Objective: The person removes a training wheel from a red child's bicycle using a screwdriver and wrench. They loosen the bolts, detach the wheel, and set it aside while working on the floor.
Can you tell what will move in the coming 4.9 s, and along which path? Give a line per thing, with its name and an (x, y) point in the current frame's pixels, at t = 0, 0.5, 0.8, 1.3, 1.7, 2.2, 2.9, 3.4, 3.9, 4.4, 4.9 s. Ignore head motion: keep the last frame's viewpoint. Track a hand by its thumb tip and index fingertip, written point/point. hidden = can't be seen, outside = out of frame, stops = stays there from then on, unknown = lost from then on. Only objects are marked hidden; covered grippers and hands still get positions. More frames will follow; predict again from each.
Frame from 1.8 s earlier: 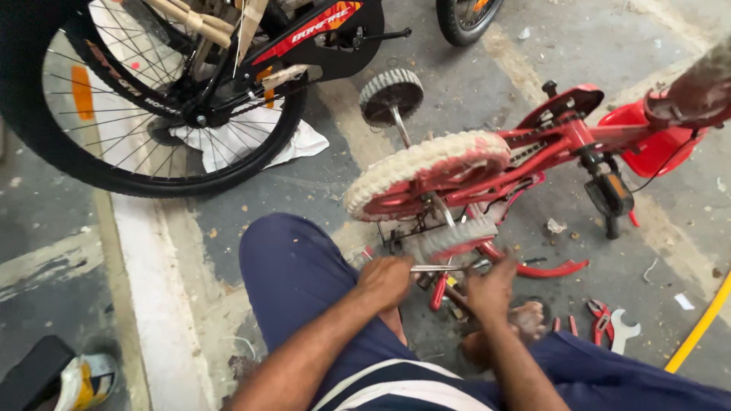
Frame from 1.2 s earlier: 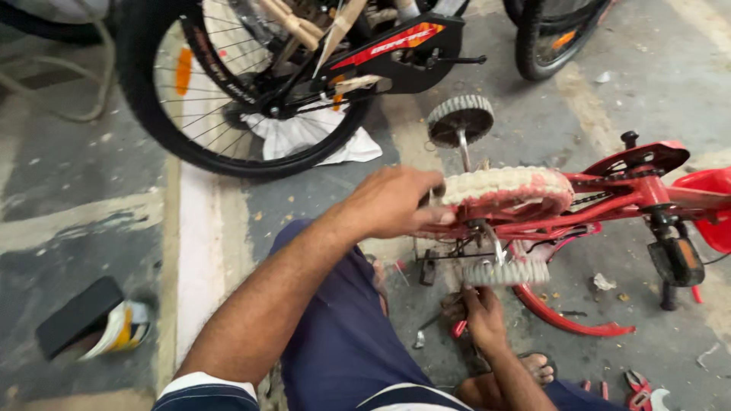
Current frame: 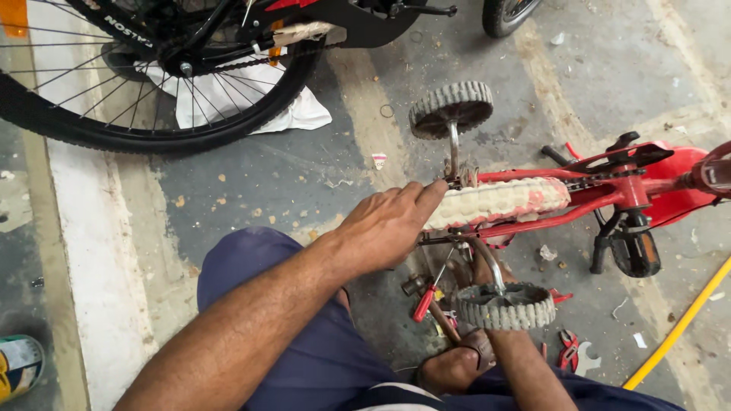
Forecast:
silver offset ring wrench: (413, 278) (406, 282) (403, 287) (399, 294) (404, 272) (414, 297) (398, 293) (404, 303) (411, 314) stops
left hand: (404, 223)/(439, 180) (407, 225)/(438, 182) (407, 231)/(435, 185) (404, 229)/(431, 184) (405, 230)/(431, 185) (404, 234)/(430, 183) stops
right hand: (468, 267)/(471, 238) (435, 273)/(449, 252) (445, 262)/(463, 241) (453, 264)/(446, 258) (431, 263)/(438, 254) (441, 279)/(458, 247) (445, 264)/(436, 268) (447, 271)/(452, 271) (420, 276)/(429, 264) (466, 258)/(461, 246) (457, 259)/(469, 251)

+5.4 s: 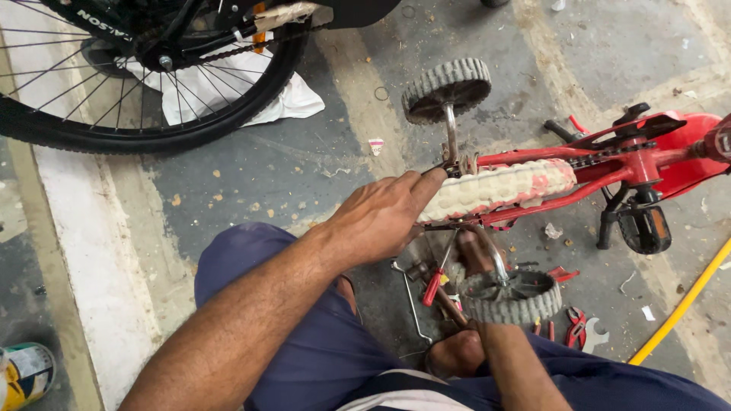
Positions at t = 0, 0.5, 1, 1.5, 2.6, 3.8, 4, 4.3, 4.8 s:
left hand: (414, 227)/(438, 172) (411, 224)/(439, 170) (410, 226)/(434, 169) (416, 226)/(434, 170) (398, 230)/(420, 177) (407, 235)/(420, 176) stops
right hand: (462, 240)/(473, 229) (470, 234)/(460, 233) (468, 240)/(469, 229) (455, 241)/(461, 233) (456, 242)/(458, 233) (446, 244)/(456, 232) (448, 251)/(450, 225) (441, 241)/(452, 233) (455, 247)/(454, 233)

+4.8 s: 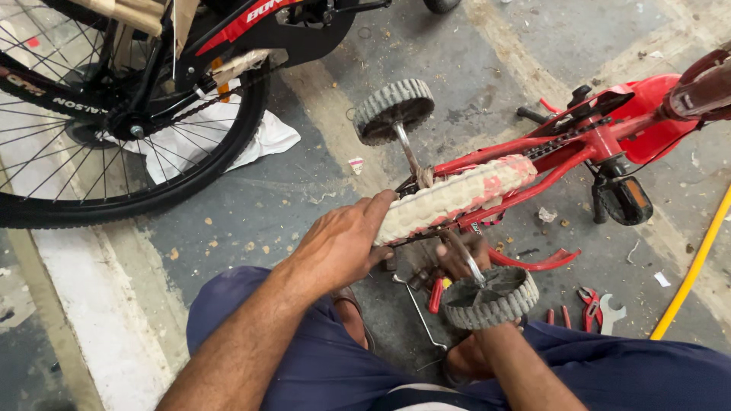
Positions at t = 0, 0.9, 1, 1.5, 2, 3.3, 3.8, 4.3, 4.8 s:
red child's bicycle with training wheels: (552, 159) (552, 158) (553, 159) (550, 158) (551, 158) (551, 158) (551, 157) (546, 160) (521, 158)
left hand: (386, 253)/(388, 193) (387, 254)/(388, 194) (386, 253)/(388, 194) (386, 252)/(389, 194) (387, 250)/(389, 194) (386, 249)/(388, 194) (385, 248)/(387, 193) (394, 260)/(388, 183) (378, 249)/(360, 177)
right hand: (448, 249)/(446, 235) (454, 240)/(440, 233) (449, 243)/(448, 237) (450, 247)/(452, 237) (443, 244)/(451, 235) (447, 240)/(446, 231) (459, 234)/(451, 231) (462, 234)/(453, 232) (459, 256)/(460, 251)

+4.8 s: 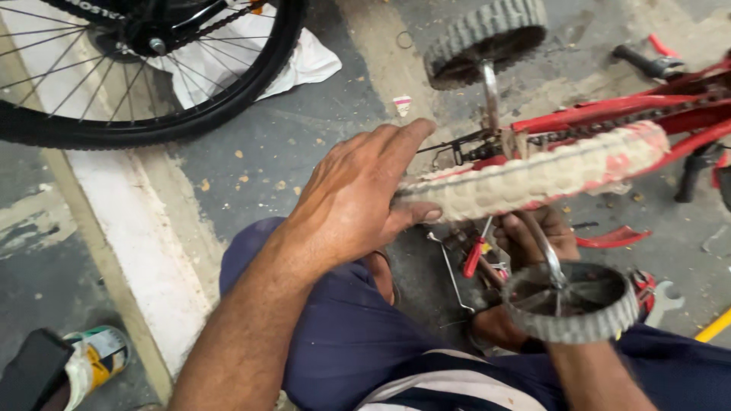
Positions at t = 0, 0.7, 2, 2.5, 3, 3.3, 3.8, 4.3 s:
red child's bicycle with training wheels: (674, 120) (613, 124) (629, 124) (664, 155) (650, 144) (651, 141) (638, 149) (648, 150)
silver offset ring wrench: (450, 274) (450, 274) hidden hidden (562, 112) (555, 125) (529, 142) (531, 145)
left hand: (434, 215)/(424, 123) (421, 189)/(390, 115) (472, 240)/(449, 155) (518, 308)/(506, 256) (491, 178)/(493, 169) (514, 173)/(493, 172) (481, 166)/(479, 165) (496, 196)/(490, 190)
right hand: (514, 221)/(516, 215) (512, 235)/(508, 232) (448, 268)/(451, 268) (654, 270)/(639, 251) (672, 121)/(634, 99) (644, 141)/(626, 111) (611, 134)/(597, 131) (642, 114)/(599, 114)

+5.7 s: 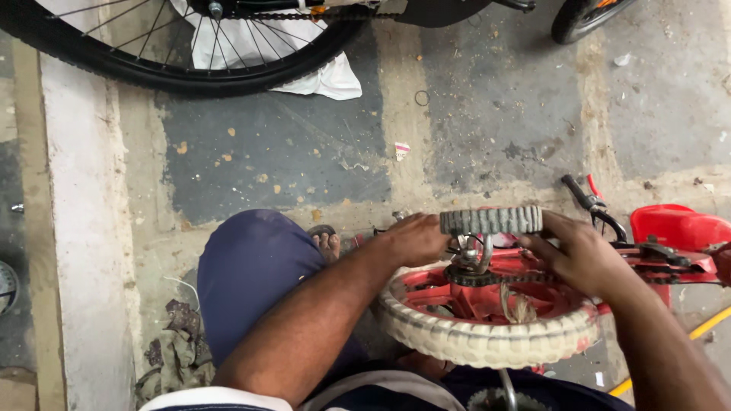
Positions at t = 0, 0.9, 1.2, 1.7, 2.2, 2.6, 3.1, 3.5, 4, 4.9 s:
red child's bicycle with training wheels: (588, 274) (573, 265) (577, 261) (572, 270) (583, 271) (584, 269) (584, 273) (586, 269) stops
silver offset ring wrench: (394, 232) (327, 186) stops
left hand: (450, 245)/(449, 243) (430, 213)/(435, 223) (430, 218)/(424, 221) (431, 214)/(414, 217) (426, 208)/(422, 211) (429, 210)/(424, 213) (432, 212)/(428, 213) (428, 206)/(425, 206) (429, 208)/(422, 201) (427, 204)/(421, 191)
right hand: (528, 243)/(534, 234) (553, 267)/(557, 249) (551, 268)/(556, 251) (556, 270)/(555, 254) (557, 270)/(558, 253) (559, 268)/(559, 252) (559, 271)/(559, 255) (558, 269)/(558, 253) (558, 269)/(558, 253) (551, 269)/(555, 252)

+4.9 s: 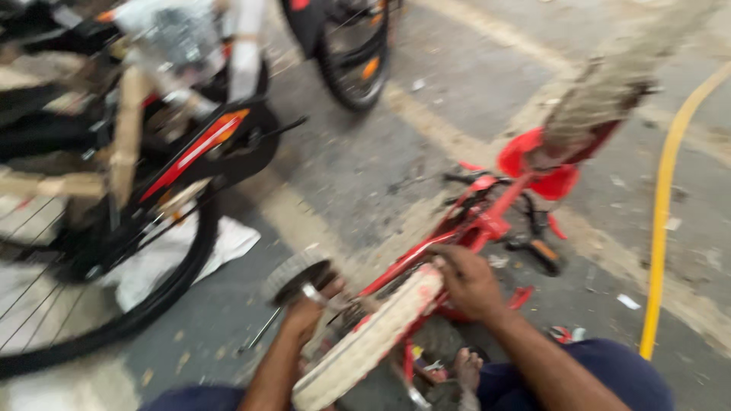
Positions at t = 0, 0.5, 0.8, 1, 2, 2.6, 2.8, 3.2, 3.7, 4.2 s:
left hand: (342, 282)/(337, 275) (365, 282)/(368, 280) (370, 288)/(373, 300) (369, 289)/(376, 298) (358, 290)/(359, 291) (369, 286)/(372, 285) (369, 288)/(376, 282) (380, 275)/(390, 272) (391, 273)/(399, 267) (384, 287)/(389, 291)
right hand: (438, 262)/(432, 248) (453, 253)/(444, 243) (458, 255)/(449, 244) (460, 256)/(450, 245) (454, 261)/(446, 250) (459, 253)/(451, 249) (461, 251)/(454, 247) (466, 247)/(459, 242) (475, 244)/(466, 240) (471, 253)/(463, 244)

